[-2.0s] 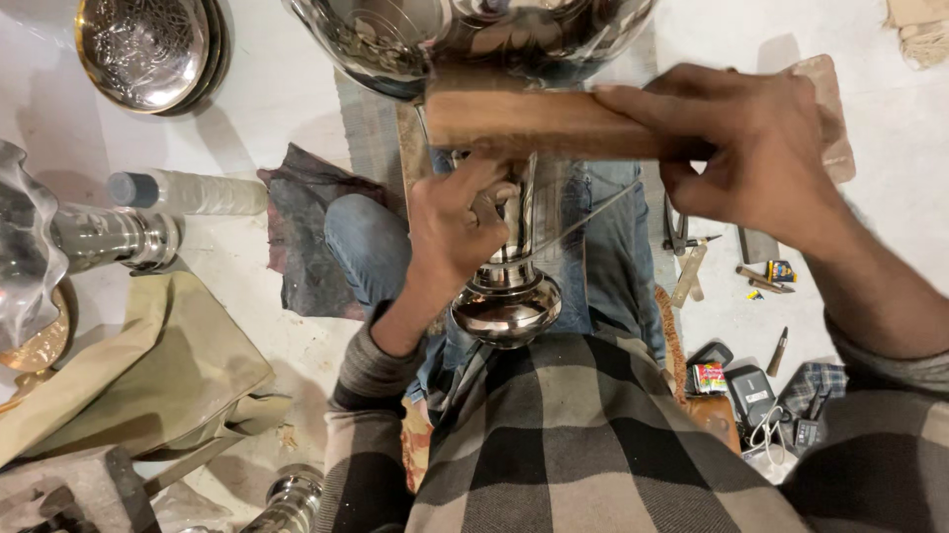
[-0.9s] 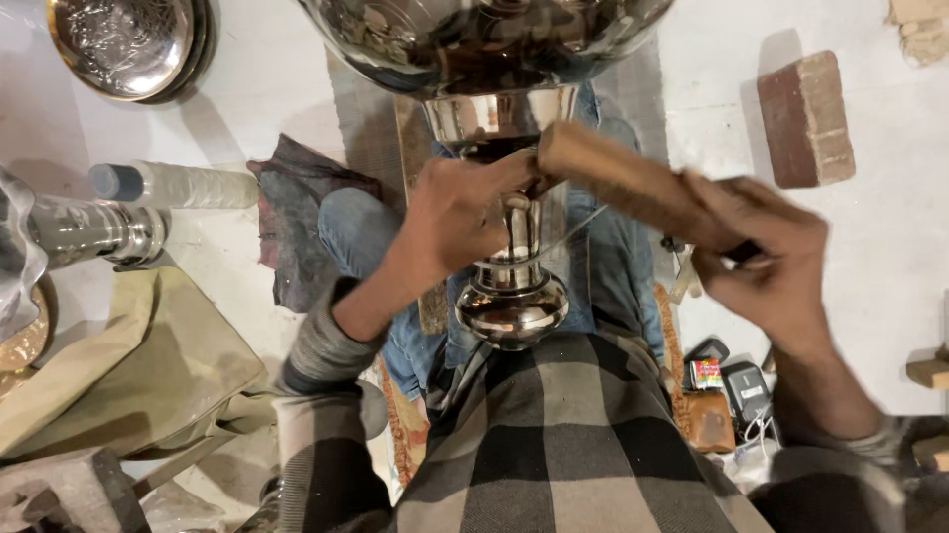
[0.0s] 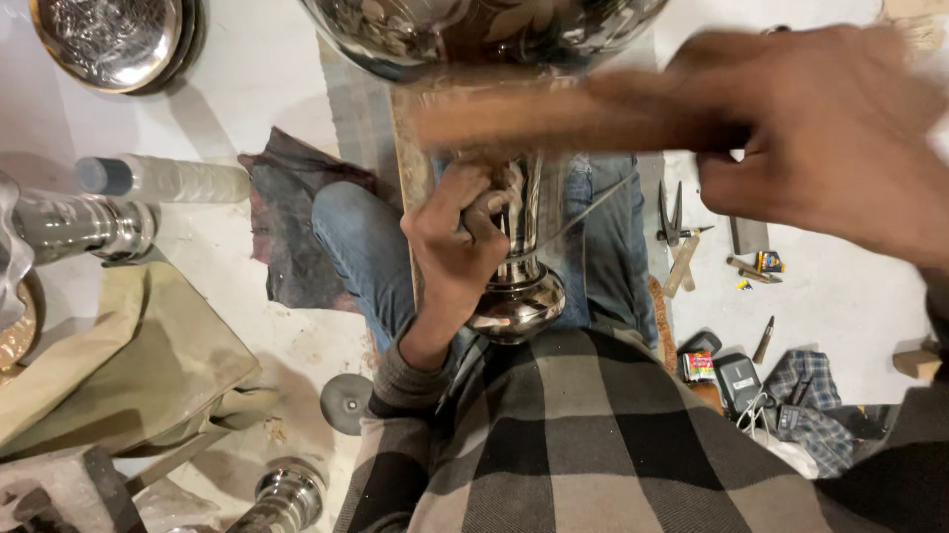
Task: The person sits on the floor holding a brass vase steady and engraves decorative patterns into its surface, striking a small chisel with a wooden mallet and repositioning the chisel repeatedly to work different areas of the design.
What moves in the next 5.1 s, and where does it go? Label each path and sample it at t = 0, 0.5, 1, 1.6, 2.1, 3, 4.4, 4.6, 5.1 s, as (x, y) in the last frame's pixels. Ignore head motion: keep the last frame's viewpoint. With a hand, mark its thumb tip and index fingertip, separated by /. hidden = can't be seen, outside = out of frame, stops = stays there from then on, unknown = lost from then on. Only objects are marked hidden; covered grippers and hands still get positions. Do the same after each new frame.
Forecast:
wooden mallet stick: (578, 116) (591, 81) (597, 140) (672, 174) (687, 285) (712, 231) (627, 186) (647, 153) (632, 199)
small metal chisel: (498, 178) (512, 166) (509, 182) (549, 182) (563, 225) (560, 206) (524, 184) (530, 182) (534, 204)
left hand: (480, 202)/(487, 155) (480, 199)/(498, 145) (486, 210)/(520, 142) (490, 202)/(556, 157) (513, 205)/(588, 214) (498, 211)/(568, 189) (489, 222)/(519, 160) (483, 221)/(524, 159) (495, 212)/(555, 174)
right hand: (708, 157)/(610, 82) (657, 169)/(648, 76) (686, 174)/(639, 98) (697, 249)/(696, 178) (635, 311)/(667, 290) (671, 279)/(687, 262) (599, 270)/(613, 221) (656, 236)/(679, 169) (691, 253)/(692, 181)

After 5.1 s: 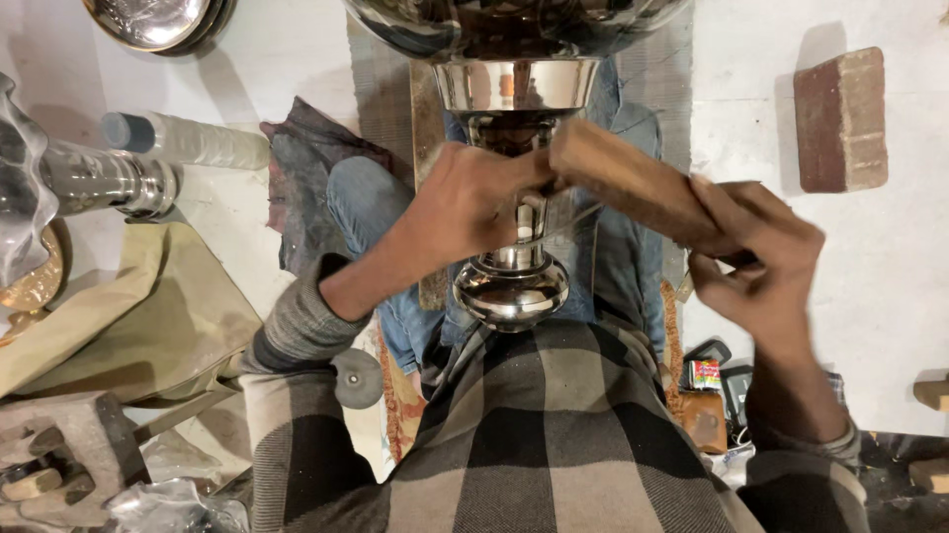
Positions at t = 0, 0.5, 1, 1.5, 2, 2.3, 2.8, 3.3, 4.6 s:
wooden mallet stick: (649, 192) (655, 251) (706, 331) (718, 283) (651, 180) (564, 81) (616, 97) (650, 197) (652, 316)
small metal chisel: (546, 190) (569, 205) (574, 243) (575, 227) (524, 202) (508, 189) (549, 173) (547, 195) (577, 267)
left hand: (505, 196)/(570, 160) (514, 194)/(595, 187) (567, 221)/(595, 245) (558, 217)/(597, 228) (496, 186)/(544, 167) (488, 193)/(503, 181) (505, 209)/(538, 158) (520, 204)/(564, 175) (562, 230)/(590, 264)
right hand: (707, 255)/(716, 178) (663, 308)/(703, 252) (645, 322)/(679, 303) (671, 306)/(700, 292) (753, 240)/(727, 178) (687, 181)/(615, 54) (630, 200)/(640, 108) (712, 262)/(703, 183) (638, 335)/(670, 328)

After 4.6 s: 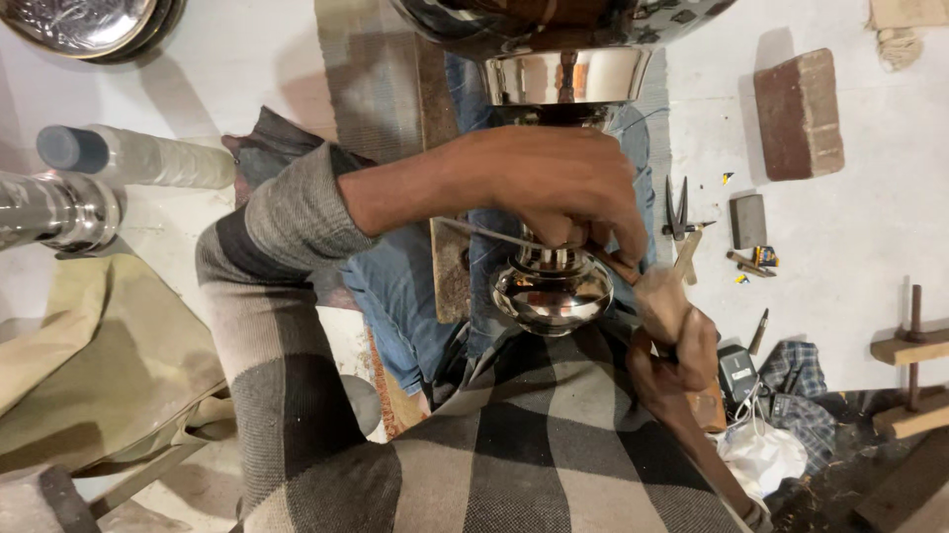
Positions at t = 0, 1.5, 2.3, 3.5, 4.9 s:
wooden mallet stick: (663, 306) (596, 132) (731, 204) (555, 357) (513, 37)
small metal chisel: (611, 262) (542, 204) (586, 203) (472, 196) (528, 121)
left hand: (591, 226)/(624, 258) (528, 190)/(559, 177) (527, 213)/(581, 167) (487, 207)/(469, 180) (520, 138)/(543, 110)
right hand: (648, 326)/(685, 315) (667, 199)/(640, 110) (733, 247)/(738, 181) (597, 361)/(596, 272) (717, 87)/outside

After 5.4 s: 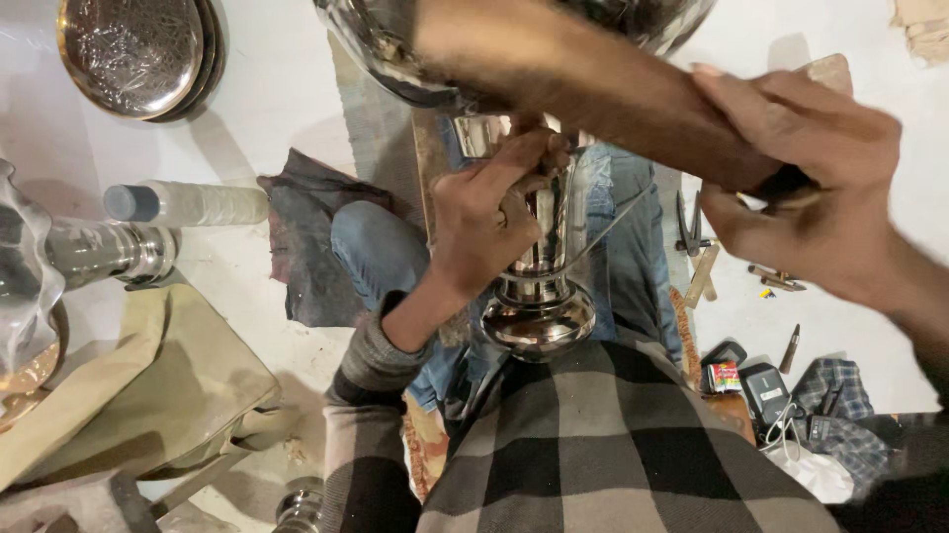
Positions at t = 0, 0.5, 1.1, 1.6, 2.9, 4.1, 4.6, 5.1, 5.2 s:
wooden mallet stick: (608, 89) (685, 182) (663, 258) (667, 164) (469, 149) (495, 171) (440, 127) (541, 136) (525, 67)
small metal chisel: (546, 160) (585, 166) (593, 210) (481, 169) hidden hidden (495, 178) (515, 156) (520, 152)
left hand: (522, 186)/(549, 137) (532, 187)/(587, 152) (546, 181)/(604, 184) (497, 168)/(484, 142) (505, 171)/(494, 151) (488, 191)/(495, 170) (493, 191)/(506, 178) (509, 183)/(519, 161) (510, 186)/(520, 165)
right hand: (723, 183)/(688, 83) (703, 273)/(725, 202) (639, 328)/(674, 282) (685, 264)/(713, 196) (653, 185)/(526, 92) (676, 191)/(530, 128) (634, 159)/(513, 72) (714, 144)/(585, 84) (681, 129)/(613, 20)

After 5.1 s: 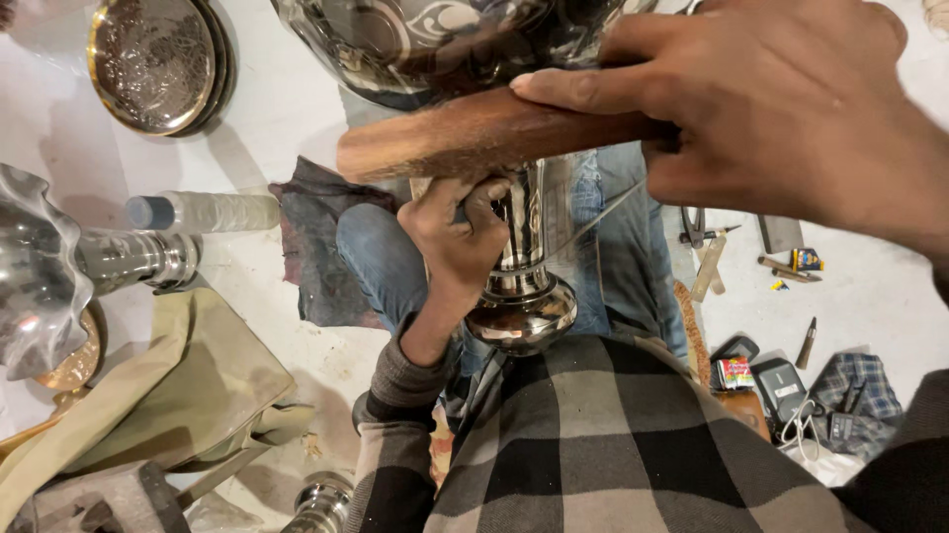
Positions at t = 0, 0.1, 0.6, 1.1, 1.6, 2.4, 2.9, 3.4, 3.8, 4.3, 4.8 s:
wooden mallet stick: (504, 130) (471, 64) (602, 142) (630, 258) (609, 187) (462, 138) (432, 147) (413, 138) (495, 88) (703, 91) (650, 167)
small metal chisel: (487, 152) (490, 147) (529, 169) (556, 203) (465, 178) (487, 183) (487, 190) (490, 190) (499, 165) (527, 171) (541, 182)
left hand: (483, 178)/(489, 156) (484, 180)/(489, 160) (507, 202)/(546, 134) (514, 192)/(577, 180) (474, 183)/(464, 159) (486, 186)/(479, 157) (476, 193)/(475, 171) (479, 195)/(480, 179) (483, 193)/(498, 166) (490, 210)/(520, 143) (504, 210)/(551, 155)
right hand: (676, 130)/(541, 77) (634, 116)/(545, 14) (701, 206)/(668, 119) (649, 303)/(674, 256) (656, 261)/(663, 191) (636, 150)/(507, 83) (604, 174)/(476, 91) (620, 169)/(479, 109) (675, 158)/(560, 66) (715, 170)/(736, 75) (723, 234)/(703, 160)

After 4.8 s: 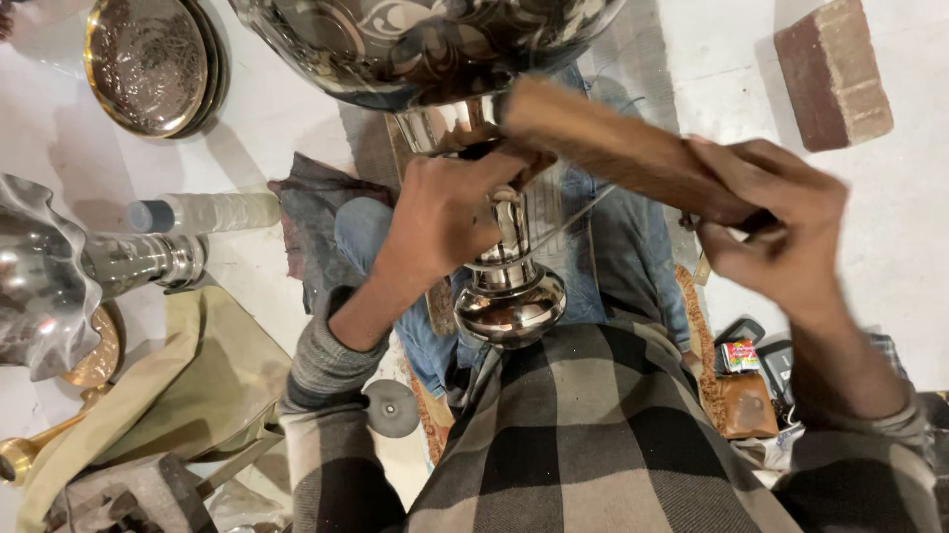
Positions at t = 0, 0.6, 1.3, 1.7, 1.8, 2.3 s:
wooden mallet stick: (638, 155) (632, 249) (514, 133) (439, 135) (438, 136) (466, 121)
small metal chisel: (525, 175) (545, 202) (469, 174) (476, 181) stops
left hand: (489, 204)/(533, 148) (520, 184)/(578, 181) (459, 183)/(460, 152) (469, 187)/(475, 167) (468, 184)/(472, 169) (469, 195)/(477, 181)
right hand: (714, 222)/(691, 146) (631, 314)/(658, 268) (624, 187)/(592, 112) (609, 148)/(471, 77) (606, 154)/(476, 61) (640, 149)/(526, 71)

